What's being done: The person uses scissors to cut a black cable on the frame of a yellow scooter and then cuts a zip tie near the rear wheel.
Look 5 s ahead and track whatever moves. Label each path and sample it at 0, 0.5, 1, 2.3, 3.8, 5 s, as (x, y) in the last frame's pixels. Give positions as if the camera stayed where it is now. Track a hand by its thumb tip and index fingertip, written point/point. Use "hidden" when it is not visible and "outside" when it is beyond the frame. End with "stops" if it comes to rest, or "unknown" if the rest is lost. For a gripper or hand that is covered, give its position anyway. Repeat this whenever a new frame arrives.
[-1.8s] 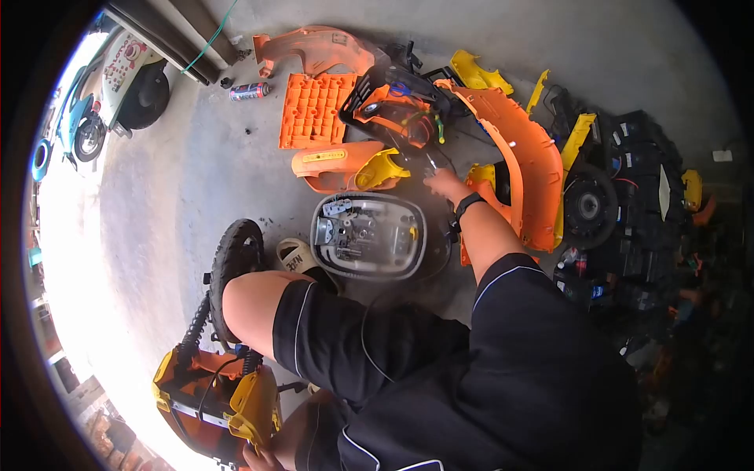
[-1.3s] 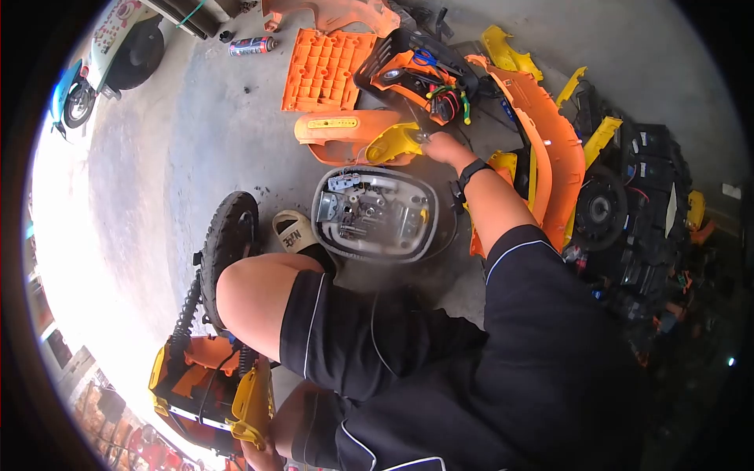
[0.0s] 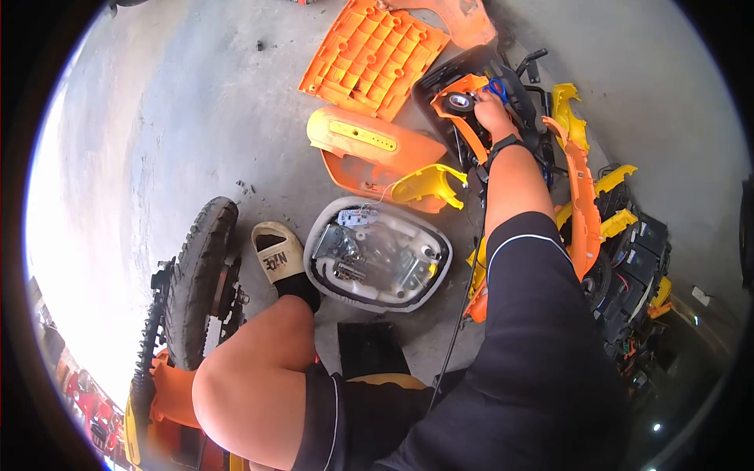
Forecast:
blue-handled scissors: hidden (478, 112) (352, 237) (171, 454) (195, 278) (140, 285)
yellow and orange scooter: hidden (185, 413) outside (186, 425) (177, 421) outside
small metal wrench: hidden hidden hidden outside (161, 285) (148, 347)
roll of black tape: (458, 102) (451, 119) hidden hidden hidden hidden

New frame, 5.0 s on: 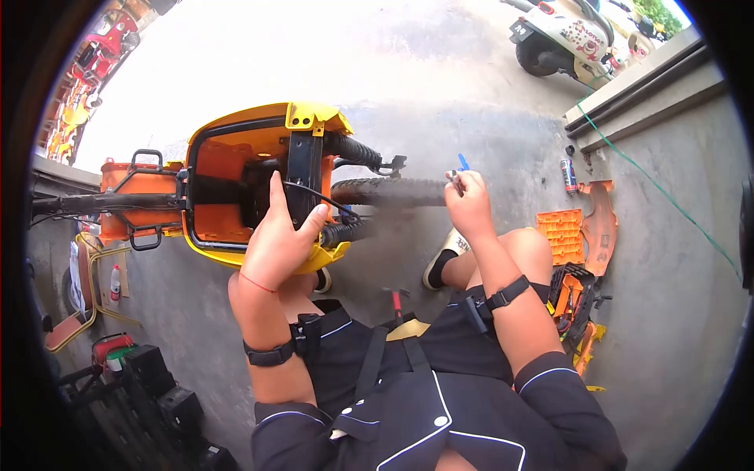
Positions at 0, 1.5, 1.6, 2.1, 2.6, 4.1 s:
blue-handled scissors: (462, 167) (459, 185) (468, 186) (467, 195) (466, 250) (427, 261)
yellow and orange scooter: (242, 191) (246, 209) (248, 212) (250, 211) stops
small metal wrench: (455, 183) (448, 230) (454, 232) (473, 223) (551, 271) (582, 295)
left hand: (314, 203)/(276, 179) (274, 255)/(277, 273) (275, 258)/(277, 277) (274, 257)/(275, 267) (385, 298)/(348, 233) (424, 276)/(412, 272)
right hand: (451, 186)/(452, 177) (450, 232)/(449, 205) (454, 235)/(453, 208) (464, 227)/(468, 210) (528, 264)/(515, 285) (601, 286)/(592, 288)

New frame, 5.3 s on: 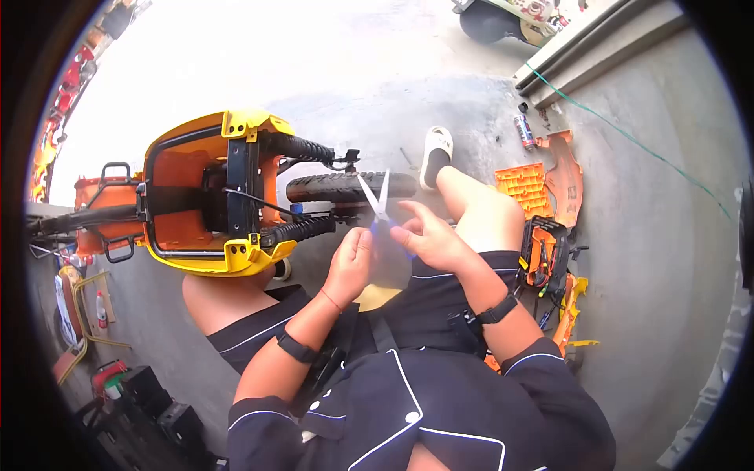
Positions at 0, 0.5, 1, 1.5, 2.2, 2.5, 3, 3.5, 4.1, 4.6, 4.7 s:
blue-handled scissors: (381, 214) (371, 193) (360, 181) (362, 178) (365, 179) (349, 172) (336, 173) (336, 175) (333, 171) (334, 174) (338, 169)
left hand: (368, 234)/(376, 241) (365, 216)/(377, 220) (358, 200)/(363, 203) (364, 203)/(364, 198) (372, 205)/(369, 201) (349, 201)/(340, 192) (331, 198)/(320, 194) (333, 195)/(321, 201) (332, 196)/(321, 202) (335, 197)/(324, 197) (335, 197)/(325, 196)
right hand: (399, 228)/(404, 208) (381, 148)/(386, 144) (367, 151)/(372, 154) (360, 158)/(376, 152) (372, 143)/(374, 148) (361, 140)/(365, 149) (349, 144)/(356, 152) (350, 146)/(357, 154) (342, 141)/(347, 147) (345, 152)/(348, 157) (342, 155)/(345, 158)

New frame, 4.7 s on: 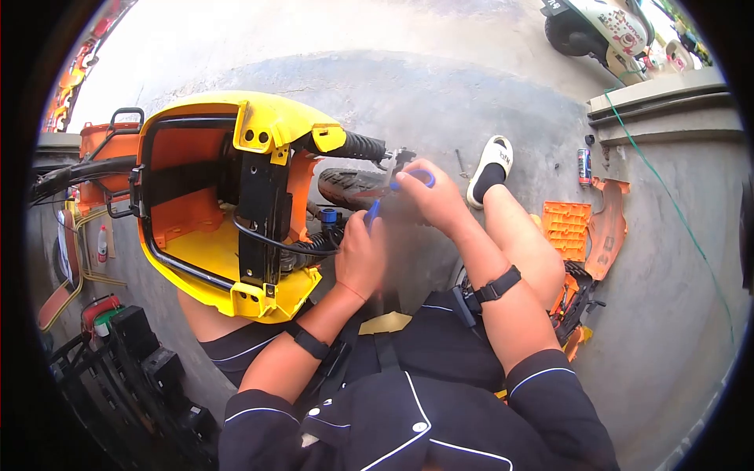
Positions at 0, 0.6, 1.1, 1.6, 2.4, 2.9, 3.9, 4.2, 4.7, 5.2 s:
blue-handled scissors: (390, 188) (379, 193) (391, 196) (385, 187) (386, 232) (389, 225) (382, 200) (394, 202) (381, 200) (390, 207)
left hand: (379, 223)/(366, 214) (380, 221)/(379, 207) (388, 227)/(389, 213) (383, 219)/(402, 218) (390, 232)/(392, 205) (392, 230)/(391, 201) (383, 229)/(370, 220) (390, 236)/(377, 226) (380, 225)/(371, 218) (391, 226)/(406, 226)
right hand: (400, 176)/(402, 177) (394, 188)/(386, 170) (403, 171)/(395, 179) (400, 180)/(394, 174) (400, 188)/(388, 193) (405, 188)/(392, 192) (398, 224)/(398, 204) (425, 182)/(421, 176) (400, 184)/(407, 174) (398, 227)/(415, 212)

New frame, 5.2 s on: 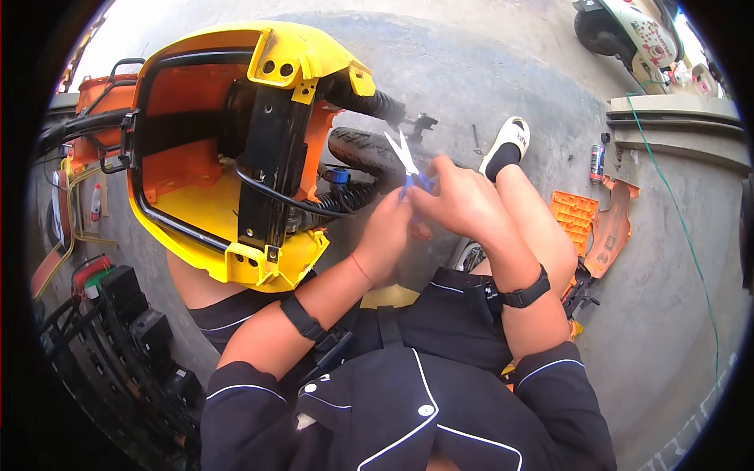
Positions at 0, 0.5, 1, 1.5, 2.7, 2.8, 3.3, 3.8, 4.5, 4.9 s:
blue-handled scissors: (411, 172) (425, 188) (433, 173) (428, 173) (420, 158) (421, 157) (420, 156) (421, 154) (419, 154) (419, 148)
left hand: (411, 193)/(425, 194) (444, 223)/(446, 215) (418, 199)/(433, 209) (431, 204)/(429, 209) (413, 174)/(395, 189) (412, 174)/(396, 190) (415, 170)/(400, 187) (417, 165)/(402, 181) (413, 166)/(394, 183) (411, 154)/(392, 158)
right hand: (419, 195)/(436, 180) (441, 215)/(438, 186) (446, 147)/(468, 127) (446, 134)/(450, 131) (457, 125)/(450, 111) (455, 121)/(449, 109) (455, 117)/(445, 108) (456, 116)/(447, 109) (450, 111)/(441, 109) (436, 108)/(440, 104)

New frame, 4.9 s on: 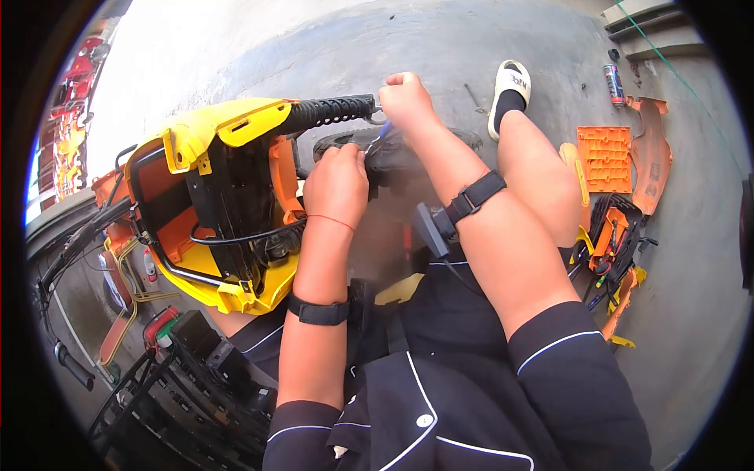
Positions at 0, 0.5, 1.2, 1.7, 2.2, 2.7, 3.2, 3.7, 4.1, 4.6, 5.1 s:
blue-handled scissors: (378, 139) (383, 120) hidden hidden (362, 155) (356, 168) (348, 165) (351, 166) (350, 161) (366, 153) (353, 161)
left hand: (363, 151)/(351, 160) (366, 144)/(351, 155) (382, 136)/(366, 142) (376, 132)/(362, 140) (367, 179)/(353, 186) (364, 187)/(355, 189) (348, 186)/(346, 183) (348, 188)/(344, 189) (347, 185)/(345, 183) (355, 178)/(353, 175) (347, 189)/(344, 188)
right hand: (382, 92)/(391, 84) (399, 61)/(396, 64) (394, 71)/(389, 74) (395, 74)/(389, 77) (403, 82)/(400, 85) (400, 92)/(395, 93) unknown

